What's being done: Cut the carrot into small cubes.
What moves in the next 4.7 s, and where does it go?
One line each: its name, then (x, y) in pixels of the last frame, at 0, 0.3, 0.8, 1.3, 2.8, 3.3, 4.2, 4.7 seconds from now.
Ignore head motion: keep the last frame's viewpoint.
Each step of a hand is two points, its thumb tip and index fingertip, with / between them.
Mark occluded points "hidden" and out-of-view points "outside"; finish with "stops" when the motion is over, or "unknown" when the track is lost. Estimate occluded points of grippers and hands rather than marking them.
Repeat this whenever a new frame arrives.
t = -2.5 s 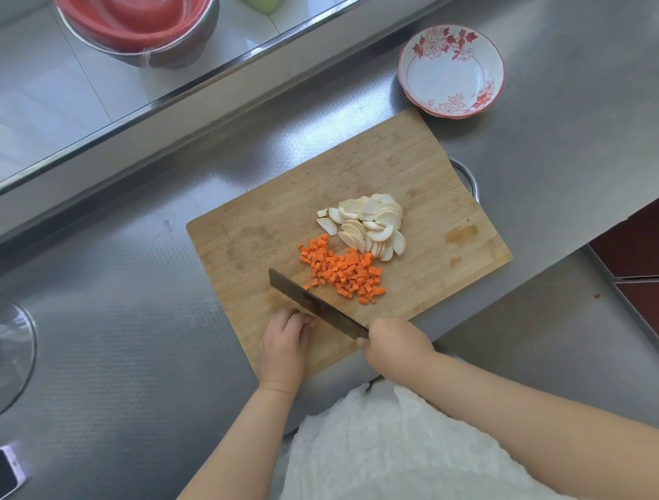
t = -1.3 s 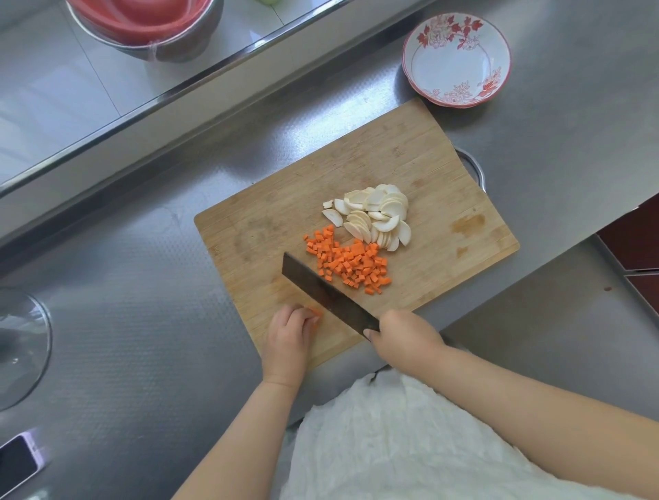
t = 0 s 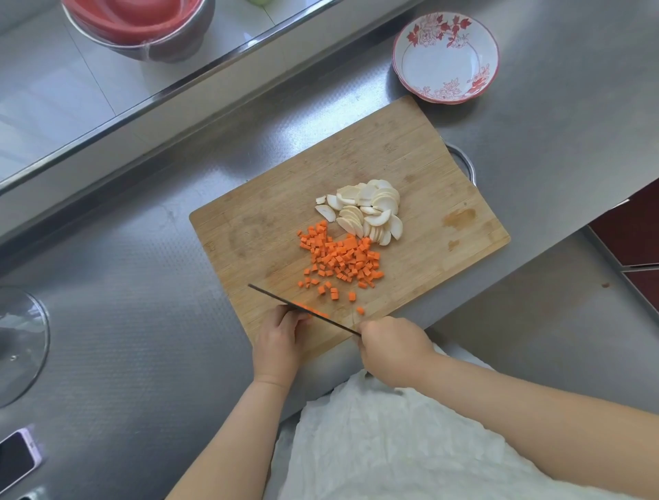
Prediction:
cleaver with dark blade: (307, 310) (307, 312) (317, 296) (302, 311) (304, 308) (301, 320) (303, 324) (297, 323)
left hand: (302, 325)/(302, 318) (303, 325)/(301, 320) (305, 319)/(304, 321) (302, 328)/(302, 323) (301, 331)/(299, 328) (296, 334)/(295, 335) stops
right hand: (367, 334)/(368, 342) (376, 342)/(370, 348) (353, 326)/(368, 332) (361, 333)/(360, 333) (344, 334)/(357, 338) (344, 339)/(358, 349) stops

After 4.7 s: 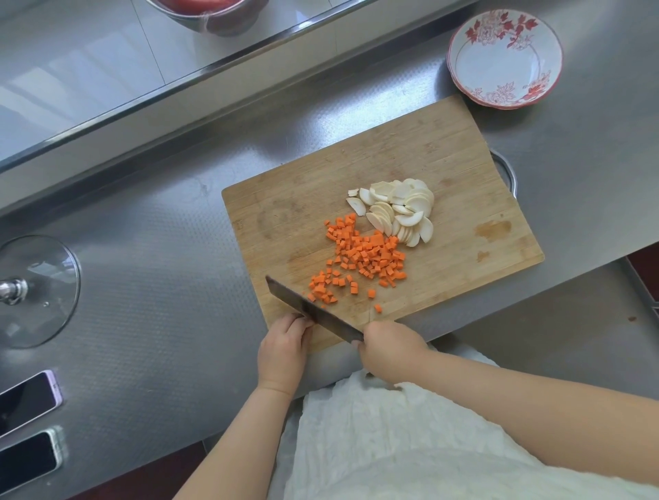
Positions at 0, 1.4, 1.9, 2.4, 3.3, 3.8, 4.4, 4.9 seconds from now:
cleaver with dark blade: (315, 311) (344, 281) (378, 265) (388, 296) (424, 213) (426, 217) (413, 233) (414, 227)
left hand: (309, 326)/(309, 325) (311, 317)/(309, 322) (268, 243)/(276, 245) (391, 253)/(384, 256) (404, 236)/(387, 226) (379, 250)/(377, 242) (381, 250)/(376, 246) (376, 246)/(367, 240)
right hand: (357, 337)/(368, 346) (375, 312)/(390, 325) (433, 274)/(427, 254) (440, 301)/(429, 276) (458, 242)/(461, 254) (461, 245)/(462, 258) (451, 252)/(457, 267) (450, 247)/(453, 260)

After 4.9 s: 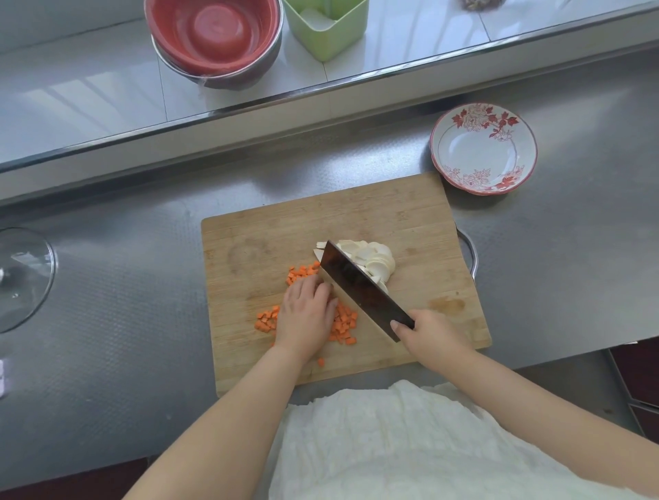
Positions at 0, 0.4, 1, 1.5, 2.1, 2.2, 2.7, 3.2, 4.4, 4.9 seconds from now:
cleaver with dark blade: (366, 292) (365, 291) (364, 268) (389, 239) (374, 243) (360, 262) (317, 362) (266, 276) (318, 278) (260, 262)
pile of diced carrot: (308, 310) (308, 310) (308, 310) (308, 310) (308, 310) (308, 310) (308, 310) (311, 285) (289, 270) (259, 272)
pile of white mushroom slices: (362, 263) (365, 262) (371, 253) (408, 226) (398, 231) stops
left hand: (330, 301)/(323, 293) (325, 277)/(316, 263) (320, 273)/(313, 272) (322, 266)/(315, 259) (309, 272)/(311, 269) (279, 273)/(286, 273) (222, 305)/(235, 299) (200, 300)/(213, 290) (249, 271)/(250, 244) (238, 265)/(243, 239)
right hand: (394, 319)/(397, 331) (392, 319)/(393, 329) (393, 294)/(398, 304) (413, 269)/(418, 281) (393, 281)/(398, 283) (393, 292)/(397, 292) (362, 345)/(373, 339) (302, 276)/(321, 271) (303, 320)/(329, 319) (257, 307)/(273, 302)

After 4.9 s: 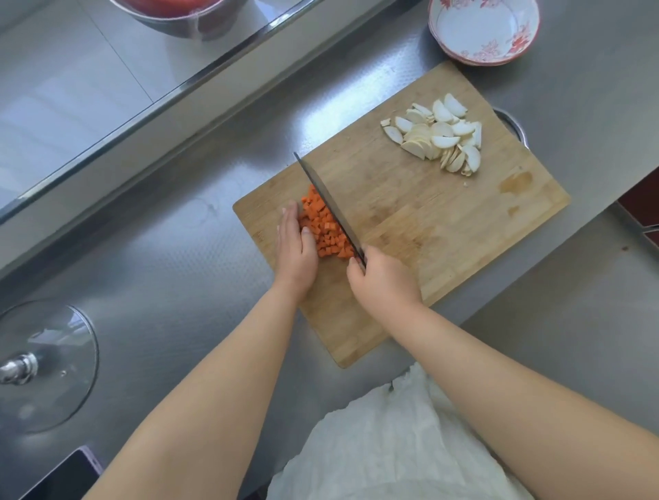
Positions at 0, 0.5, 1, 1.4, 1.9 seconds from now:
cleaver with dark blade: (332, 209) (374, 236) (347, 234) (373, 257) (378, 290)
pile of diced carrot: (325, 227) (313, 222) (316, 211) (321, 227) (321, 227)
left hand: (302, 228)/(292, 202) (274, 248)/(268, 228) (258, 244)/(265, 227) (263, 240)/(268, 228) (297, 244)/(282, 236)
right hand: (353, 254)/(359, 247) (429, 246)/(424, 245) (399, 219)/(399, 219) (425, 245)/(397, 222) (443, 284)/(416, 256)

